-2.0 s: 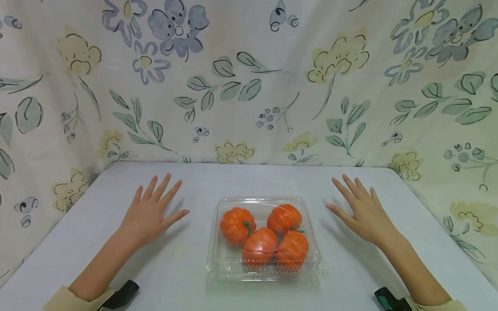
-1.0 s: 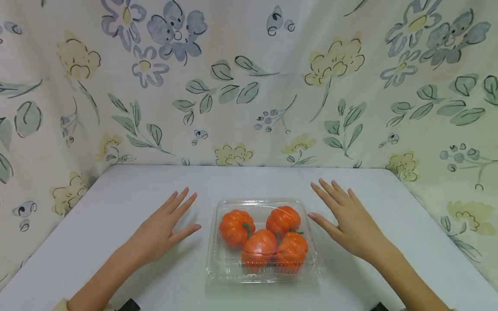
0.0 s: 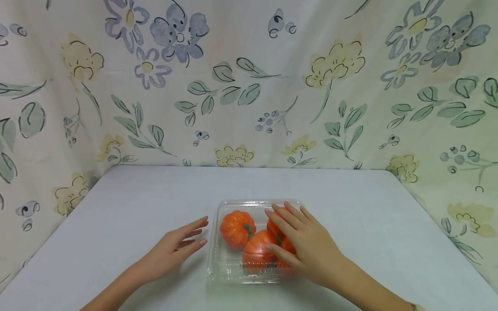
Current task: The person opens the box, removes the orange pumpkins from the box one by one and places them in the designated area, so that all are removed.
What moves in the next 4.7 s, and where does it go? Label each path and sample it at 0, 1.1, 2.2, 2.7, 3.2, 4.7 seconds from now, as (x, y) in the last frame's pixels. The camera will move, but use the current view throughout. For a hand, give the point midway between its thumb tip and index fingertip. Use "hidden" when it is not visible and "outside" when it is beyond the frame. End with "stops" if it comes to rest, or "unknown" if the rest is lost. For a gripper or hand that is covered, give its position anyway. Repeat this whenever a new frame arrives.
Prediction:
left hand: (205, 229) (207, 272) (207, 270) (208, 272) (209, 270) (204, 250)
right hand: (266, 230) (222, 265) (222, 261) (222, 260) (223, 259) (267, 248)

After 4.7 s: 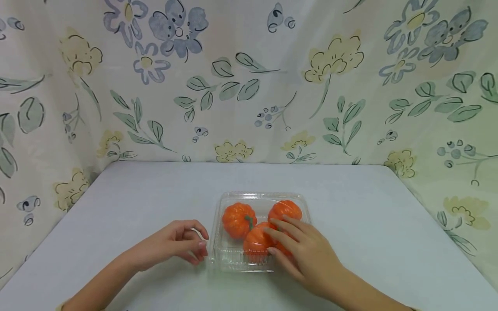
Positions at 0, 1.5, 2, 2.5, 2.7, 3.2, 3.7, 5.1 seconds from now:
left hand: (204, 244) (251, 233) (275, 237) (296, 246) (303, 249) (311, 255) (309, 255) (307, 250)
right hand: (266, 241) (315, 226) (319, 225) (319, 228) (318, 232) (319, 245) (319, 250) (319, 253)

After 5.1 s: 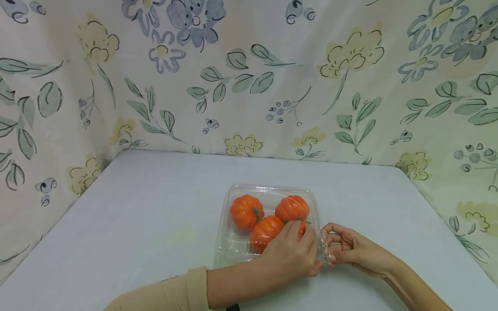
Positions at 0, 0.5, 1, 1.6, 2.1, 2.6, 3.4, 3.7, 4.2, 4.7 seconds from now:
left hand: (315, 247) (315, 247) (317, 246) (317, 248) (306, 246) (284, 243) (254, 234) (248, 232) (235, 217) (230, 207)
right hand: (328, 250) (324, 249) (326, 249) (326, 243) (324, 227) (323, 225) (320, 226) (320, 225) (321, 221) (321, 214)

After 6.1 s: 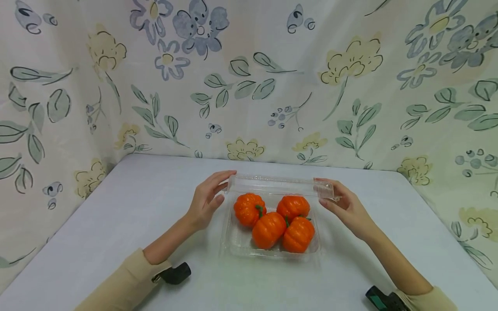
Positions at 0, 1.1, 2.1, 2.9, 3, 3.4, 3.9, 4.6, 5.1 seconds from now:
clear plastic clamshell box: (274, 215) (274, 199) (273, 196) (272, 202) (272, 202) (272, 205) (271, 209) stops
left hand: (230, 183) (232, 163) (231, 166) (232, 172) (232, 173) (231, 175) (232, 178) stops
right hand: (320, 192) (316, 176) (312, 174) (310, 180) (310, 181) stops

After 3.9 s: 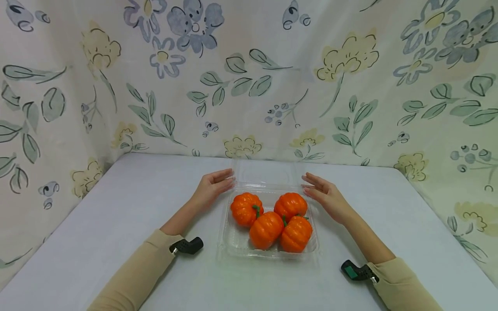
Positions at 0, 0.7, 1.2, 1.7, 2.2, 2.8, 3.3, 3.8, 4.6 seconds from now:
left hand: (229, 176) (229, 179) (229, 179) (225, 177) (222, 183) (221, 193) (221, 199) stops
right hand: (306, 182) (306, 184) (307, 182) (308, 182) (310, 180) (304, 184) (299, 192) (297, 198) (294, 203)

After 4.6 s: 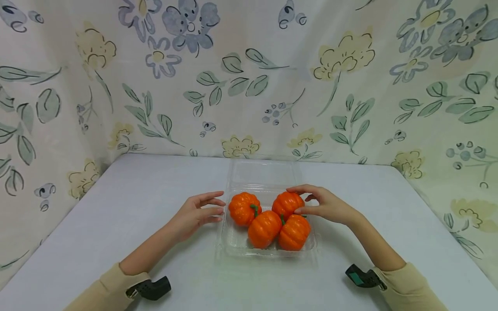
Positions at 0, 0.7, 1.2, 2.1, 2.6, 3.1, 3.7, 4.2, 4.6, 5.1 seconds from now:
small orange pumpkin: (288, 206) (288, 204) (290, 201) (293, 198) (297, 193) (300, 190) (302, 189) (306, 187) (309, 186) (311, 185)
right hand: (292, 202) (292, 202) (294, 198) (296, 191) (301, 186) (304, 183) (308, 182) (312, 180) (316, 178) (318, 178)

